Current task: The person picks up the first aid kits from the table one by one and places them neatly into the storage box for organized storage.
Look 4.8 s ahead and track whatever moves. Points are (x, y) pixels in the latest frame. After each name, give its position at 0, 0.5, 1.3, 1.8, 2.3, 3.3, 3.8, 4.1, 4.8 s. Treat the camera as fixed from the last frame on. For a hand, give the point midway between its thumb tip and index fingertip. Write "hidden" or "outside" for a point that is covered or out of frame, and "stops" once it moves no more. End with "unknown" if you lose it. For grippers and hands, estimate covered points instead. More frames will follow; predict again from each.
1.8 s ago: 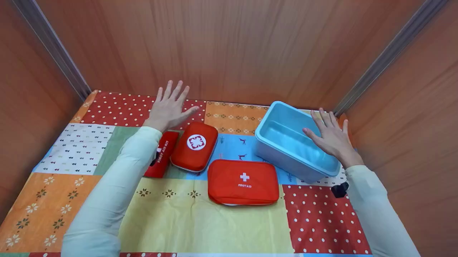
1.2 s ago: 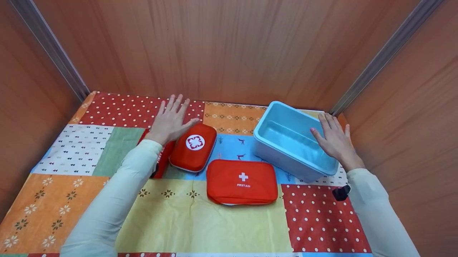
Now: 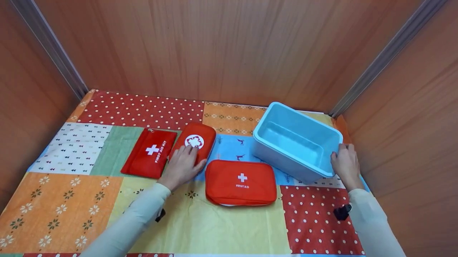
large red rectangular first aid bag: (241, 183) (241, 183) (241, 183) (241, 183) (242, 183) (242, 178) (245, 174) (246, 171) (254, 154)
left hand: (198, 157) (206, 170) (206, 178) (207, 176) (208, 175) (208, 169) (209, 163) (209, 160) (215, 143)

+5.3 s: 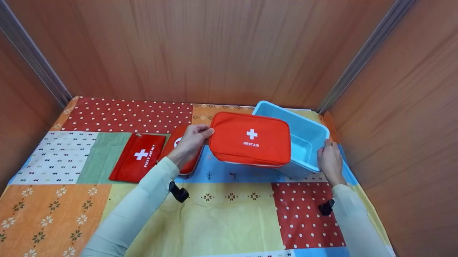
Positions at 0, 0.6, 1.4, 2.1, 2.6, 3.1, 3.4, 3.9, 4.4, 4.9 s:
large red rectangular first aid bag: (250, 139) (258, 128) (273, 122) (283, 126) (287, 132) (287, 134) (293, 139) (280, 143) stops
left hand: (212, 130) (223, 116) (243, 107) (264, 106) (272, 111) (277, 117) (281, 120) (272, 120) (243, 111) (201, 119)

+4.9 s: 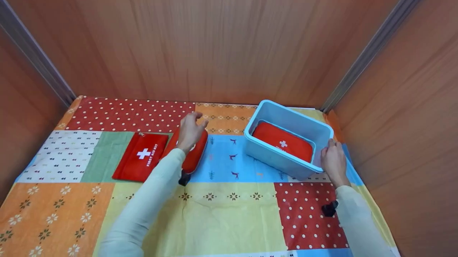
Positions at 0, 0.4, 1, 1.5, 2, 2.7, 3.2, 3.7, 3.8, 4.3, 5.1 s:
red hard first aid case with round logo: (191, 151) (191, 151) (191, 151) (183, 151) (185, 151) (184, 149) (184, 147) (187, 142) (188, 139) (191, 130) (209, 113)
left hand: (203, 118) (173, 131) (166, 156) (167, 159) (167, 157) (166, 156) (164, 152) (166, 145) (167, 143) (167, 132) (183, 114)

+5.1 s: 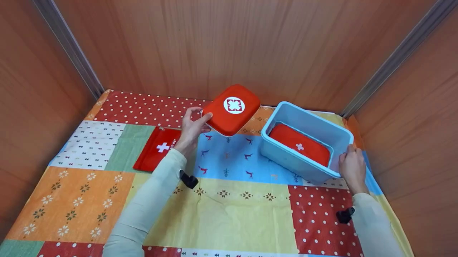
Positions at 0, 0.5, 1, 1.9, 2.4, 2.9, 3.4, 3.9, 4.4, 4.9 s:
red hard first aid case with round logo: (231, 110) (244, 107) (262, 109) (286, 122) (296, 128) (299, 131) (302, 133) (305, 135) (297, 139) (297, 139)
left hand: (202, 111) (216, 105) (232, 102) (260, 106) (276, 108) (286, 111) (293, 114) (298, 116) (289, 114) (263, 113)

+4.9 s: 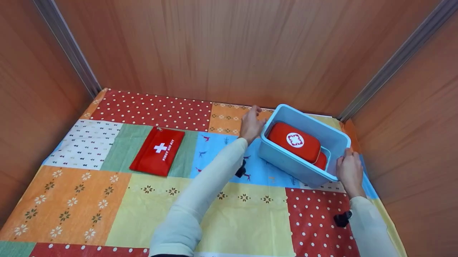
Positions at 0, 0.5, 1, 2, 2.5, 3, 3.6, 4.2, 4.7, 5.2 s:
left hand: (262, 115) (240, 121) (215, 129) (168, 143) (151, 155) (135, 161) (133, 166) (133, 166) (133, 162) (136, 158)

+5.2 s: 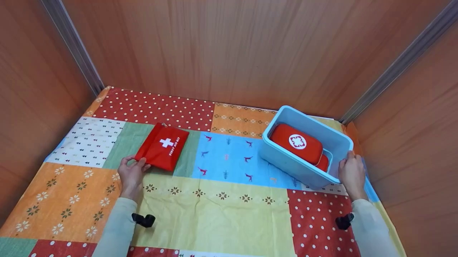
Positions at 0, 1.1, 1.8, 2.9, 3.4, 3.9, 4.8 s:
flat red first aid kit pouch: (164, 146) (178, 133) (190, 120) (215, 102) (230, 98) (246, 99) (274, 116)
left hand: (138, 156) (151, 135) (161, 119) (186, 99) (199, 93) (217, 91) (250, 100)

